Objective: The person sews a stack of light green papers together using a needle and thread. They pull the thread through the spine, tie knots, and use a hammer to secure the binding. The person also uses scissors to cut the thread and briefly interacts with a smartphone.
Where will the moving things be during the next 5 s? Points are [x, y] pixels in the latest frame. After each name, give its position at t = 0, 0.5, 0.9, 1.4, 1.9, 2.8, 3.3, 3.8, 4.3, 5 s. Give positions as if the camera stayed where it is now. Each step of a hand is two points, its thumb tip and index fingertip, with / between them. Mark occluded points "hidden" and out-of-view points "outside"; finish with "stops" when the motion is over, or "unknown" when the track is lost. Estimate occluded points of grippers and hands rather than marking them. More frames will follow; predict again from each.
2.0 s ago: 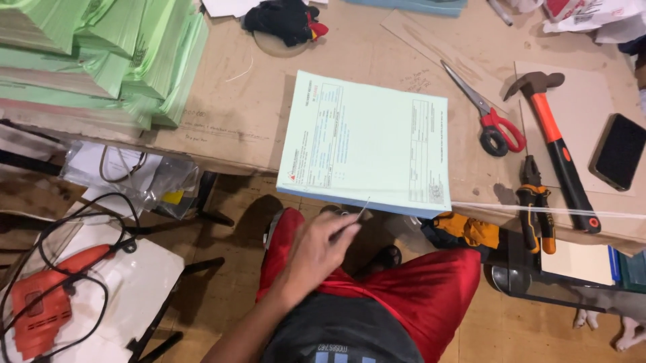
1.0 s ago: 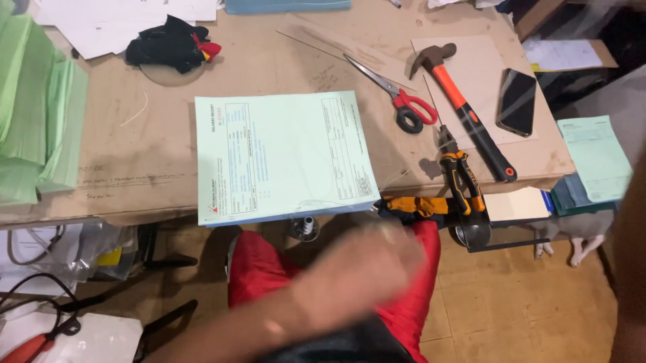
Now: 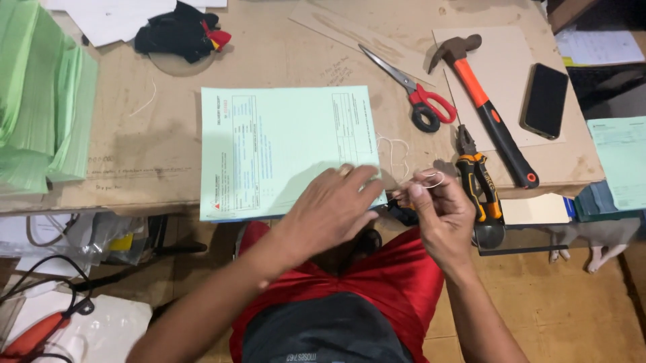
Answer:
long metal sewing needle: [406, 184] [393, 187] [382, 190] [373, 194] [375, 194] [371, 211] [397, 224] [430, 240] [471, 260] [450, 267]
white thread: [397, 161] [393, 157] [392, 158] [389, 158] [394, 161] [389, 161] [388, 162] [387, 227] [398, 238] [397, 254]
left hand: [377, 217]/[383, 189] [368, 209]/[366, 200] [364, 193]/[361, 190] [363, 199]/[362, 192] [368, 202]/[368, 191] [366, 208]/[368, 182] [365, 203]/[363, 191] [347, 243]/[348, 224] [305, 235]/[291, 215] [290, 231]/[293, 243]
right hand: [414, 186]/[415, 175] [391, 190]/[392, 184] [387, 190]/[383, 185] [379, 198]/[376, 196] [399, 200]/[380, 195] [372, 211]/[367, 205] [366, 219]/[360, 216] [415, 282]/[403, 270] [455, 269]/[449, 264] [452, 274]/[450, 267]

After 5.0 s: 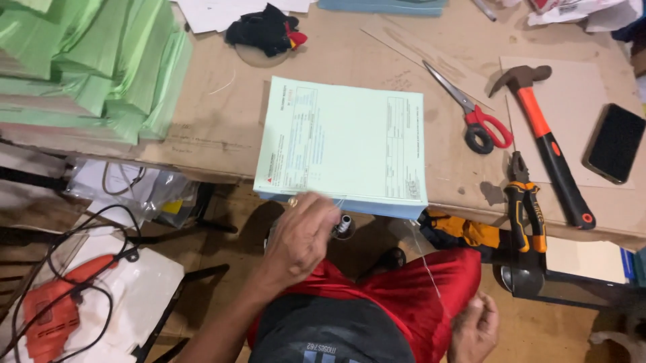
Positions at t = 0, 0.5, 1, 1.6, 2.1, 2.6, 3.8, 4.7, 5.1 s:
stack of light green printed forms: [343, 147] [343, 147] [343, 147] [343, 147] [343, 147] [343, 147] [343, 149] [348, 119] [349, 119]
long metal sewing needle: [478, 293] [490, 292] [546, 274] [482, 257] [440, 246] [445, 250] hidden [361, 185] [360, 186]
white thread: [426, 264] [433, 263] [459, 259] [426, 241] [423, 246] [423, 247] [447, 244] [401, 188] [399, 188]
left hand: [330, 214]/[330, 227] [342, 188]/[342, 198] [322, 202]/[316, 222] [361, 183]/[358, 199] [310, 197]/[318, 206] [344, 187]/[345, 205] [321, 188]/[323, 183] [337, 176]/[336, 153] [337, 178]/[337, 152]
right hand: [480, 301]/[479, 294] [489, 303]/[486, 290] [549, 287]/[541, 277] [449, 276]/[450, 265] [441, 261]/[440, 253] [447, 266]/[447, 258] [556, 273]/[541, 276] [362, 211]/[361, 194] [362, 211]/[361, 195]

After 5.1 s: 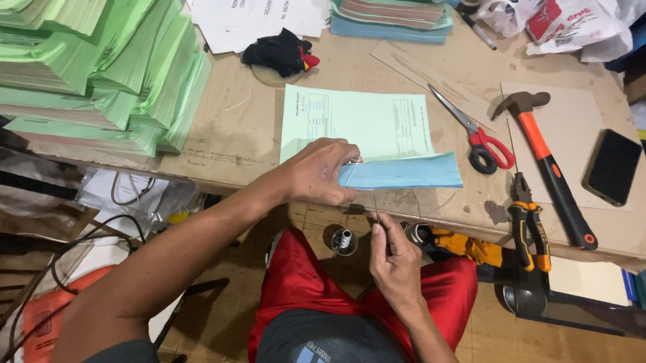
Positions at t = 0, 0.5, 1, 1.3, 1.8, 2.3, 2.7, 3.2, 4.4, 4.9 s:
stack of light green printed forms: [365, 139] [365, 140] [365, 144] [363, 148] [361, 149] [361, 154] [360, 157] [361, 151] [360, 152] [359, 161]
long metal sewing needle: [376, 204] [377, 204] [376, 210] [375, 215] [373, 220] [373, 220] [374, 228] [373, 216] hidden hidden
white thread: [414, 207] [416, 209] [416, 220] [417, 232] [415, 224] [412, 227] [408, 229] hidden hidden hidden
left hand: [353, 195]/[353, 171] [352, 195]/[349, 175] [351, 203]/[352, 184] [351, 210]/[348, 195] [352, 207]/[345, 196] [359, 213]/[355, 193] [355, 214]/[354, 196] [353, 207]/[354, 199] [361, 216]/[384, 194] [357, 208]/[350, 221]
right hand: [377, 229]/[376, 212] [379, 228]/[376, 211] [374, 231]/[366, 224] [376, 238]/[368, 236] [371, 238]/[361, 236] [374, 229]/[363, 229] [375, 240]/[367, 230] [375, 224]/[368, 221] [374, 227]/[367, 234] [372, 236]/[369, 233]

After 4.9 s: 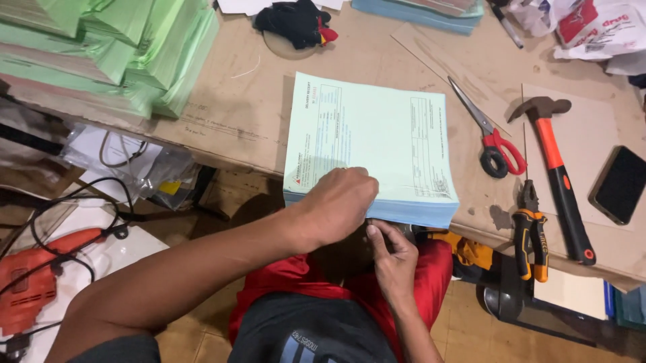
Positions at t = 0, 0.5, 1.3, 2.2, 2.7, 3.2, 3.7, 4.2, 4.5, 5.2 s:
stack of light green printed forms: [369, 149] [372, 147] [370, 141] [370, 140] [375, 110] [373, 112] [366, 106] [356, 108] [360, 118] [362, 109]
long metal sewing needle: hidden [371, 202] [377, 195] [384, 166] [384, 166] [384, 166] [378, 164] [394, 145] [408, 130] [458, 71]
white thread: hidden hidden hidden [390, 217] [390, 217] [390, 217] [376, 172] [373, 174] [382, 170] [412, 154]
left hand: [361, 198]/[353, 211] [355, 196]/[362, 191] [356, 213]/[360, 210] [354, 186]/[360, 186] [364, 163]/[365, 155] [353, 176]/[377, 159] [370, 184]/[362, 182] [363, 192]/[360, 184] [362, 198]/[370, 178] [372, 208]/[387, 178]
right hand: [372, 228]/[368, 224] [369, 226]/[367, 225] [374, 221]/[370, 225] [441, 206]/[432, 181] [436, 183]/[430, 165] [445, 216]/[427, 174] [387, 174]/[377, 173] [389, 170]/[387, 167] [422, 142]/[415, 144] [457, 87]/[442, 95]

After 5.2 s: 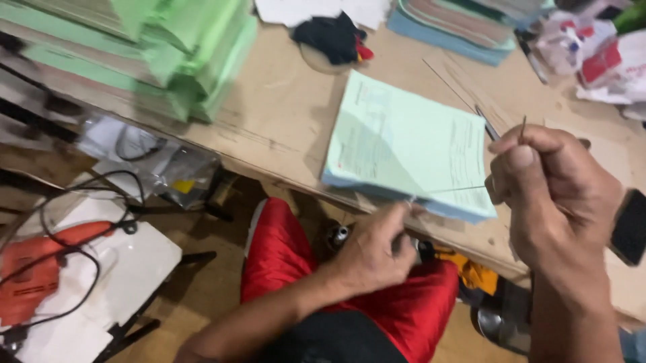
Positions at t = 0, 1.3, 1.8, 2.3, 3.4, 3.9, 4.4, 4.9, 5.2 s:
long metal sewing needle: [523, 129] [462, 112] [439, 128] [439, 128] hidden hidden [521, 254] [459, 223] [419, 207]
white thread: [449, 191] [431, 167] [418, 185] [373, 208] [408, 185] [414, 239] [424, 235] [421, 232] [404, 212]
left hand: [401, 237]/[418, 209] [407, 172]/[400, 179] [392, 217]/[384, 220] [333, 228]/[326, 238] [378, 200]/[391, 188] [398, 198]/[401, 198] [401, 205]/[400, 205] [405, 199]/[399, 202] [411, 203]/[402, 203]
right hand: [513, 139]/[493, 143] [454, 123]/[460, 107] [424, 212]/[418, 207] [414, 233]/[415, 234] [470, 147]/[461, 141] [477, 286]/[467, 282] [490, 273]/[480, 264] [462, 238]/[449, 229] [411, 215]/[418, 202]

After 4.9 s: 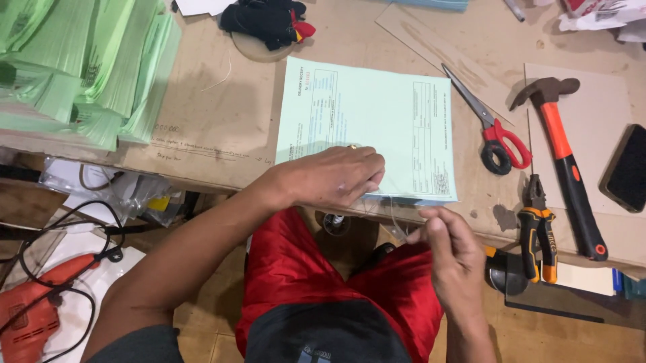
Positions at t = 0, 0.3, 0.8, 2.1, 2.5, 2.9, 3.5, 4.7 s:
long metal sewing needle: [424, 209] [378, 198] [375, 195] [390, 194] [383, 197] [377, 200] [370, 184] [399, 179]
white thread: [396, 217] [373, 199] [370, 207] [382, 202] [384, 203] [374, 201] [368, 201] [379, 203]
left hand: [370, 186]/[365, 190] [374, 191]/[368, 191] [356, 208]/[353, 206] [371, 188]/[370, 190] [363, 188]/[369, 184] [365, 186]/[366, 185] [372, 184]/[366, 187] [373, 184]/[371, 184]
right hand: [435, 221]/[421, 212] [377, 204]/[383, 187] [383, 205]/[378, 204] [395, 190]/[392, 189] [397, 185]/[390, 185] [384, 211]/[380, 202] [374, 194]/[372, 190] [396, 187]/[388, 191]

